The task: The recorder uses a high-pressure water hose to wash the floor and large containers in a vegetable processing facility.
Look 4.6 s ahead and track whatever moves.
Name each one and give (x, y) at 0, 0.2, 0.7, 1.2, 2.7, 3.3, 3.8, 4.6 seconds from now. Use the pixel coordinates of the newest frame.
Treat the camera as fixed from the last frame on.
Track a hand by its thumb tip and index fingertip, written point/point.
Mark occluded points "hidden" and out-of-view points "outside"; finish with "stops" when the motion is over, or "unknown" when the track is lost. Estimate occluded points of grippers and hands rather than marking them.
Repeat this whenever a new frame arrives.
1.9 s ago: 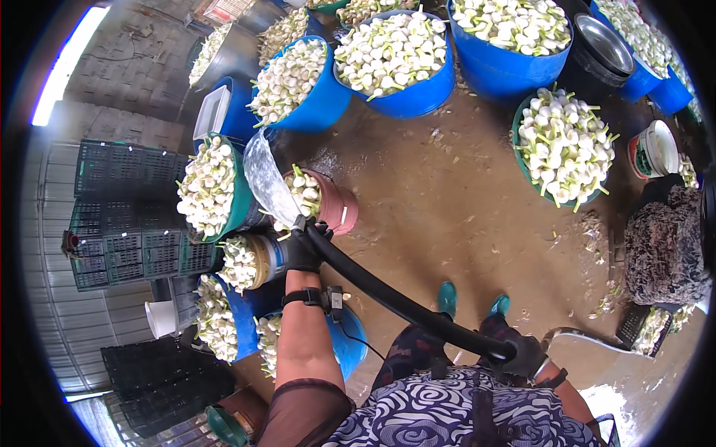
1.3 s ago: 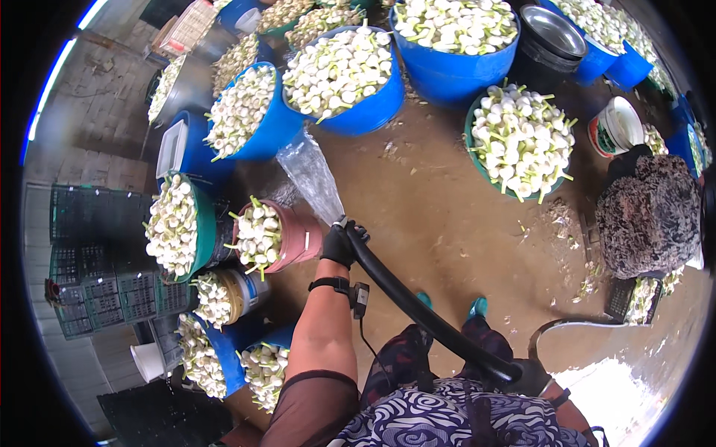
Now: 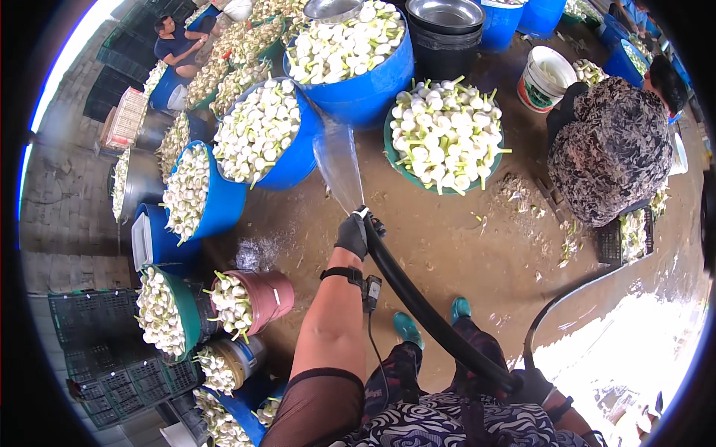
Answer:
black water hose: (428, 318) (428, 319) (433, 333) (441, 326) (448, 345) (431, 351) (440, 353) (415, 351)
left hand: (365, 208)/(369, 214) (362, 208)/(366, 214) (365, 233)/(371, 239) (372, 228)/(378, 236) (392, 249)/(397, 254) (359, 265)/(365, 269) (363, 277)/(368, 282) (324, 306)/(331, 308)
right hand: (501, 400)/(510, 387) (503, 397)/(510, 385) (512, 402)/(517, 390) (520, 400)/(526, 389) (527, 408)/(531, 404) (524, 399)/(523, 392) (534, 396)/(538, 391) (524, 383)/(526, 367)

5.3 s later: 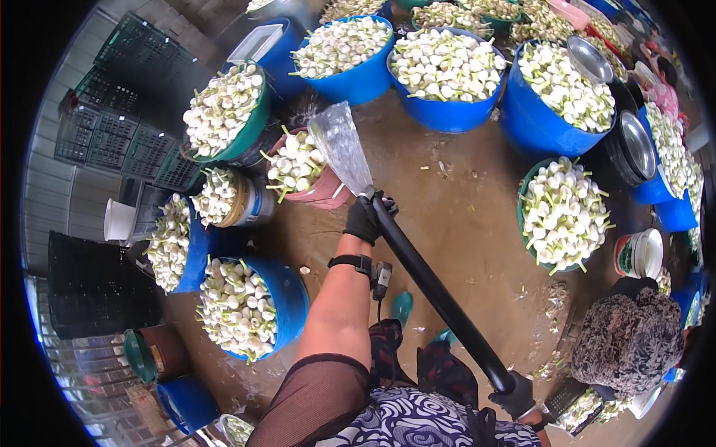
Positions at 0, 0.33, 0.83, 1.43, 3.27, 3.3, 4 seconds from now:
black water hose: (436, 294) (446, 316) (432, 333) (414, 328) (442, 349) (443, 349) (415, 323)
left hand: (371, 186)/(380, 192) (384, 215)/(391, 221) (345, 260)/(353, 265) (326, 266)/(334, 269) (366, 275)/(375, 280) (371, 273)/(379, 277) (427, 219)/(425, 226)
right hand: (491, 396)/(501, 384) (501, 409)/(513, 396) (506, 400)/(514, 384) (497, 389)/(503, 375) (515, 413)/(523, 397) (514, 416)/(522, 401) (413, 424)/(423, 415)

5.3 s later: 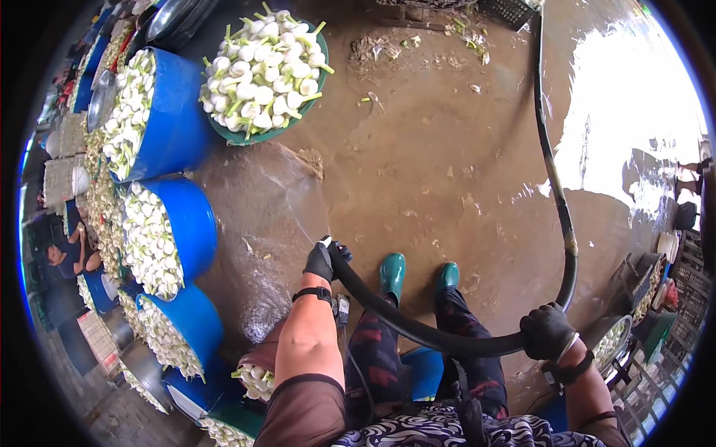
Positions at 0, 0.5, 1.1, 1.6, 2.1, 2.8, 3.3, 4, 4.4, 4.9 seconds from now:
black water hose: (425, 335) (447, 328) (502, 347) (520, 352) (530, 364) (522, 361) (480, 373) (520, 358) (467, 355) (428, 278)
left hand: (327, 234)/(335, 243) (351, 218)/(359, 227) (435, 231)/(439, 241) (466, 228)/(472, 240) (485, 230)/(492, 242) (453, 242)/(462, 253) (375, 272)/(383, 280) (427, 256)/(435, 264) (326, 290)/(335, 292) (317, 275)/(326, 275)
right hand: (530, 340)/(530, 333) (547, 333)/(549, 326) (596, 348)/(600, 340) (613, 350)/(617, 342) (613, 354)/(618, 346) (611, 339)/(617, 335) (580, 341)/(582, 334) (624, 334)/(624, 330) (595, 322)/(592, 313) (588, 222)/(586, 203)

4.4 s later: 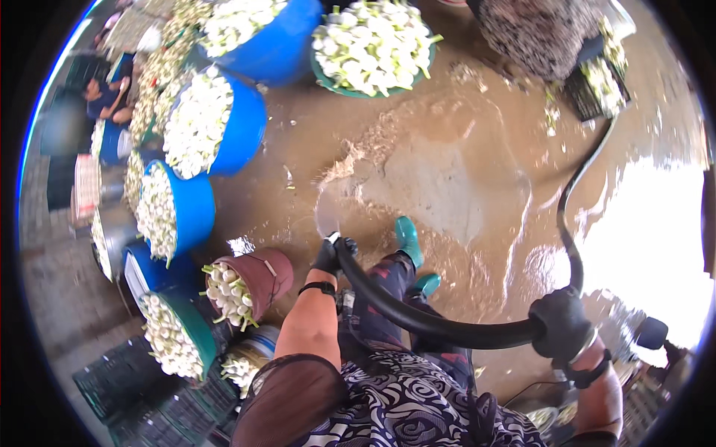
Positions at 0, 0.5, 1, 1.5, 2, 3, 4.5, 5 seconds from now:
black water hose: (431, 325) (432, 249) (445, 178) (478, 156) (493, 205) (540, 233) (618, 207) (625, 270)
left hand: (338, 233)/(345, 238) (338, 217)/(345, 221) (331, 174)/(341, 175) (384, 233)/(390, 224) (402, 281)/(406, 273) (463, 293)/(467, 283) (551, 256)/(557, 249) (550, 324)/(552, 314)
right hand: (539, 331)/(539, 322) (556, 254)/(559, 241) (571, 185)/(573, 166) (566, 98)/(554, 82) (580, 139)/(557, 121) (608, 156)/(575, 149) (668, 143)/(662, 133) (676, 206)/(671, 196)

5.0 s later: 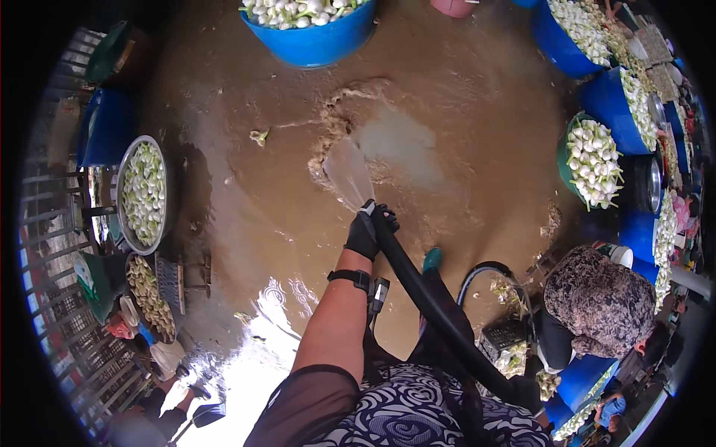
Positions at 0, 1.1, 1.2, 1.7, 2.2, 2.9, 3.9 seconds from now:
black water hose: (439, 320) (403, 364) (397, 364) (389, 373) (331, 350) (303, 349) (304, 347)
left hand: (373, 200)/(386, 206) (359, 262)/(368, 269) (355, 264)/(364, 270) (346, 285)/(356, 290) (273, 251)/(286, 253) (240, 258)/(252, 259) (253, 256)/(259, 262)
right hand: (495, 404)/(509, 391) (452, 432)/(463, 423) (452, 431)/(461, 424) (450, 441)/(458, 434) (419, 421)/(427, 415) (402, 409)/(408, 405) (398, 426)/(407, 417)

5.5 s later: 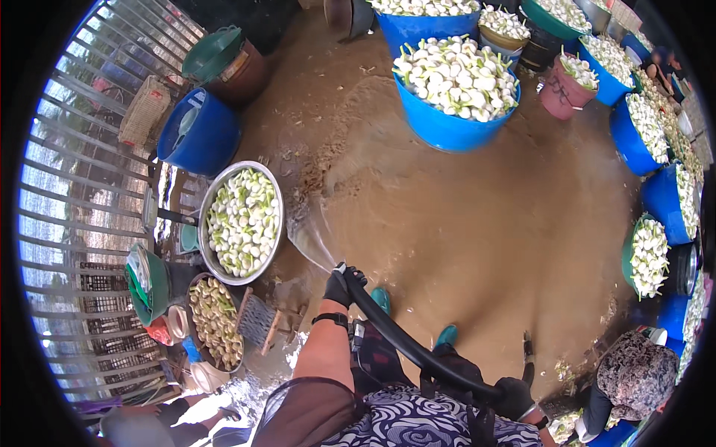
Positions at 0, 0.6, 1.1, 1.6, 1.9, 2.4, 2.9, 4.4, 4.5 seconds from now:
black water hose: (409, 346) (377, 313) (355, 279) (335, 216) (319, 164) (278, 177) (272, 177) (302, 172) (304, 171)
left hand: (344, 262)/(351, 268) (327, 230)/(330, 236) (308, 211)/(313, 216) (282, 172)/(288, 174) (259, 153)/(267, 154) (241, 159)/(247, 161) (253, 144)/(257, 148) (308, 116)/(307, 121) (312, 114)/(311, 119)
right hand: (487, 403)/(497, 394) (444, 391)/(460, 380) (416, 369)/(436, 355) (390, 294)/(412, 280) (370, 204)/(389, 191) (326, 195)/(339, 185) (314, 213)/(326, 209) (328, 239)/(343, 238) (327, 241)/(342, 240)

